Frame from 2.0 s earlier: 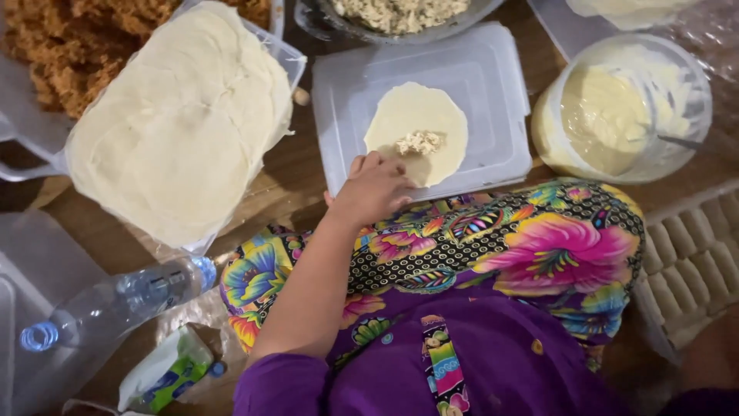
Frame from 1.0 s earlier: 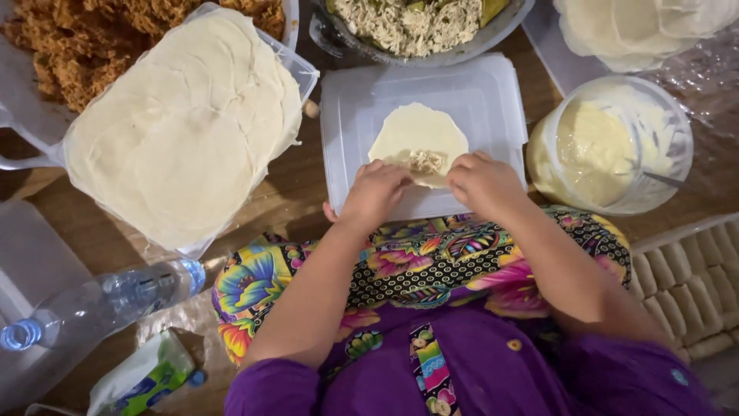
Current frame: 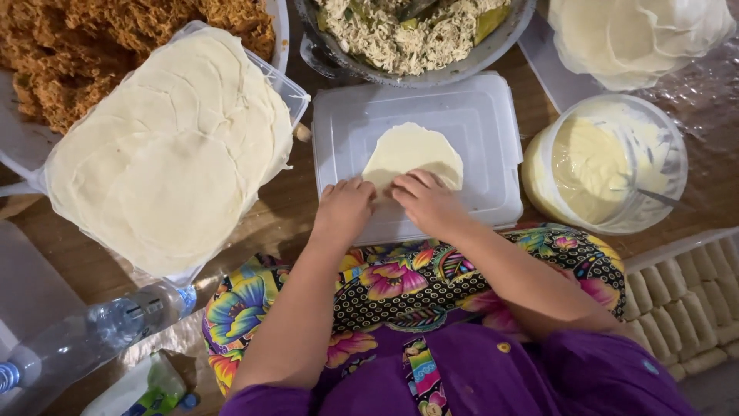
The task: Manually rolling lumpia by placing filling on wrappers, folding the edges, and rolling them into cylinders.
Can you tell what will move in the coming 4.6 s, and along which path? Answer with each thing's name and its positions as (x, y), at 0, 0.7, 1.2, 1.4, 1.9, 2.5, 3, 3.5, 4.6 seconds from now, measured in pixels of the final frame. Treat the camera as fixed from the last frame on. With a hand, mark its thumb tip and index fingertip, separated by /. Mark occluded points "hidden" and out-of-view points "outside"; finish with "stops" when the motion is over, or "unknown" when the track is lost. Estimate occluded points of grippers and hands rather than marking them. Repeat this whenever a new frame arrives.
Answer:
thin round lumpia wrapper: (412, 163) (425, 159) (415, 160) (415, 160) (416, 159) (416, 159) (415, 154) (415, 141) (428, 147)
left hand: (371, 207)/(368, 201) (438, 218)/(436, 180) (411, 206)/(411, 180) (409, 202)/(411, 182) (416, 205)/(421, 174) (405, 195)/(407, 175) (403, 180)/(401, 164) (402, 154)/(407, 139) (401, 119)/(442, 121)
right hand: (402, 202)/(393, 191) (450, 185)/(451, 182) (425, 200)/(425, 180) (423, 198)/(424, 181) (430, 189)/(433, 162) (425, 200)/(427, 178) (432, 178)/(430, 165) (431, 152)/(421, 142) (437, 128)/(434, 105)

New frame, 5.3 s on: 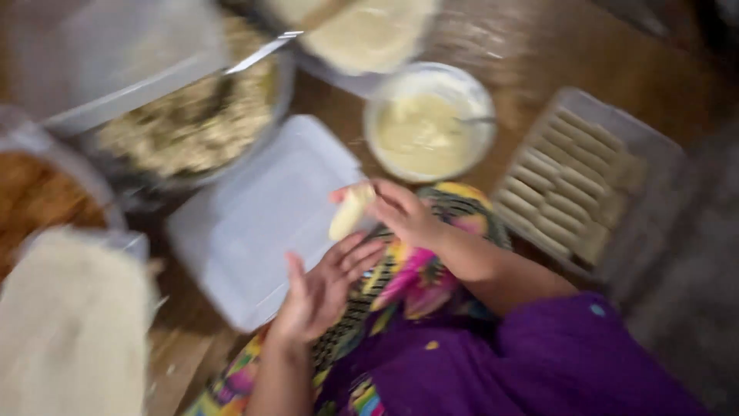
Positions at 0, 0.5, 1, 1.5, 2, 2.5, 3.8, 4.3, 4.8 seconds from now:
thin round lumpia wrapper: (350, 211) (546, 152) hidden hidden hidden hidden hidden hidden hidden
thin round lumpia wrapper: hidden hidden hidden hidden (56, 415) (63, 409) (75, 391) (173, 357) (247, 235)
left hand: (282, 255)/(360, 234) (238, 283)/(247, 272) (215, 281)/(227, 270) outside outside outside outside (72, 409)/(86, 400) (159, 273)/(172, 272)
right hand: (370, 206)/(346, 189) (552, 156)/(556, 144) (537, 168)/(538, 150) (289, 135)/(266, 111) (12, 396)/outside outside (60, 415)/(66, 408) (136, 367)/(143, 367) (238, 225)/(240, 219)

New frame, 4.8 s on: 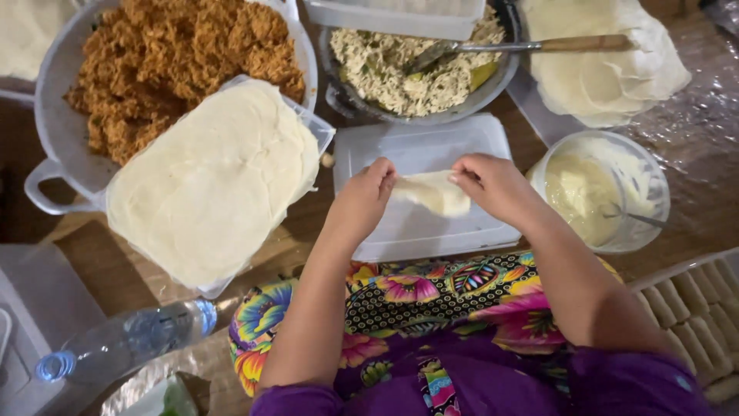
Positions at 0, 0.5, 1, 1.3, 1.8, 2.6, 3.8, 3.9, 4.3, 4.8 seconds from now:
thin round lumpia wrapper: (430, 192) (417, 198) stops
left hand: (392, 180)/(392, 184) (403, 249)/(400, 241) (409, 263)/(404, 235) (380, 192)/(377, 181) (378, 186)/(378, 182) (376, 187)/(378, 185) (416, 210)/(414, 197) (414, 209)/(412, 200) (406, 206)/(400, 202) (407, 211)/(401, 202)
right hand: (454, 181)/(454, 178) (443, 234)/(443, 232) (456, 189)/(457, 185) (442, 99)/(445, 85) (432, 105)/(442, 88) (438, 105)/(440, 88) (422, 207)/(418, 185) (426, 206)/(422, 183) (424, 199)/(422, 192) (413, 211)/(415, 203)

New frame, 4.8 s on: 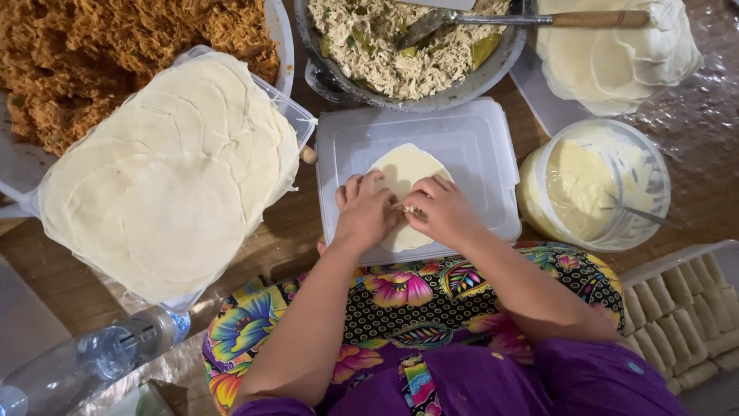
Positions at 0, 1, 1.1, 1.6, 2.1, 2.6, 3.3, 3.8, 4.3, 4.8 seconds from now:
thin round lumpia wrapper: (409, 196) (409, 196) (409, 196) (410, 198) (406, 184) (410, 182) (422, 183) (411, 181) stops
left hand: (401, 215)/(394, 203) (400, 219)/(396, 205) (396, 219)/(393, 204) (390, 251)/(383, 246) (384, 210)/(380, 209) (378, 201)/(379, 203) (403, 226)/(404, 214) (405, 229)/(407, 203) (403, 220)/(405, 205) (398, 196)/(393, 182)
right hand: (408, 214)/(410, 205) (418, 222)/(413, 206) (419, 221)/(415, 207) (438, 240)/(438, 235) (434, 203)/(437, 198) (401, 220)/(396, 203) (458, 216)/(457, 213) (426, 217)/(425, 211) (419, 220)/(418, 203) (426, 197)/(426, 192)

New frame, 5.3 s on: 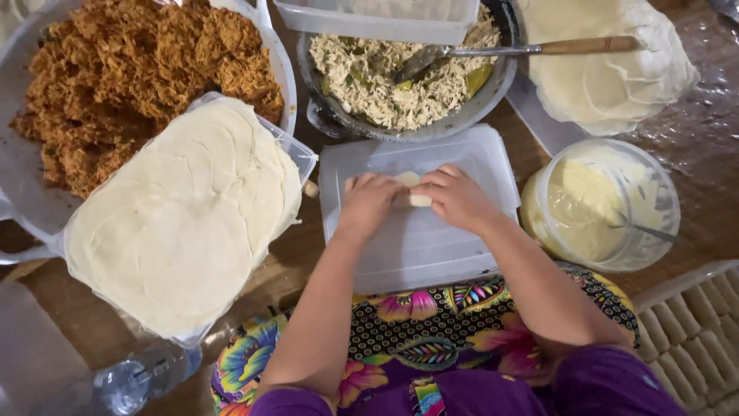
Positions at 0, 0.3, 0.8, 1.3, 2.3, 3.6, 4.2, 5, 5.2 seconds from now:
thin round lumpia wrapper: (413, 193) (414, 189) (415, 169) (433, 217) outside hidden hidden hidden hidden
thin round lumpia wrapper: hidden hidden hidden hidden hidden hidden (162, 286) (173, 280) (180, 276)
left hand: (393, 201)/(401, 190) (392, 203)/(396, 195) (390, 180)/(398, 165) (396, 184)/(448, 189) (386, 268)/(405, 269) (142, 248)/(103, 243) (135, 292)/(113, 284) (152, 289)/(141, 286) (154, 283)/(140, 285)
right hand: (431, 198)/(419, 193) (429, 202)/(423, 186) (428, 181)/(423, 160) (439, 222)/(444, 175) outside (580, 167)/(588, 128) (130, 274)/(108, 269) (118, 280)/(123, 273) (143, 278)/(136, 269)

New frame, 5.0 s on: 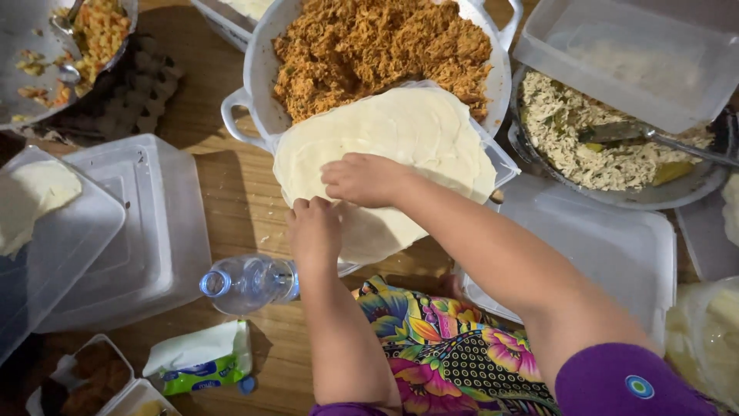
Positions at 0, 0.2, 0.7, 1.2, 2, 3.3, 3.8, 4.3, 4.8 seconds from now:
thin round lumpia wrapper: (364, 218) (363, 218) (377, 213) (432, 185) (628, 310) (578, 271) stops
left hand: (333, 217)/(324, 210) (334, 213)/(323, 209) (349, 232)/(341, 227) (424, 228)/(419, 212) (612, 273)/(594, 281) (544, 244)/(542, 234) (544, 249)/(544, 241) stops
right hand: (335, 198)/(342, 194) (342, 205)/(340, 196) (372, 185)/(377, 180) (453, 186)/(454, 183) (672, 292)/(662, 302) (600, 172)/(594, 154) (596, 184)/(617, 176) (615, 174)/(621, 163) (645, 159)/(649, 155)

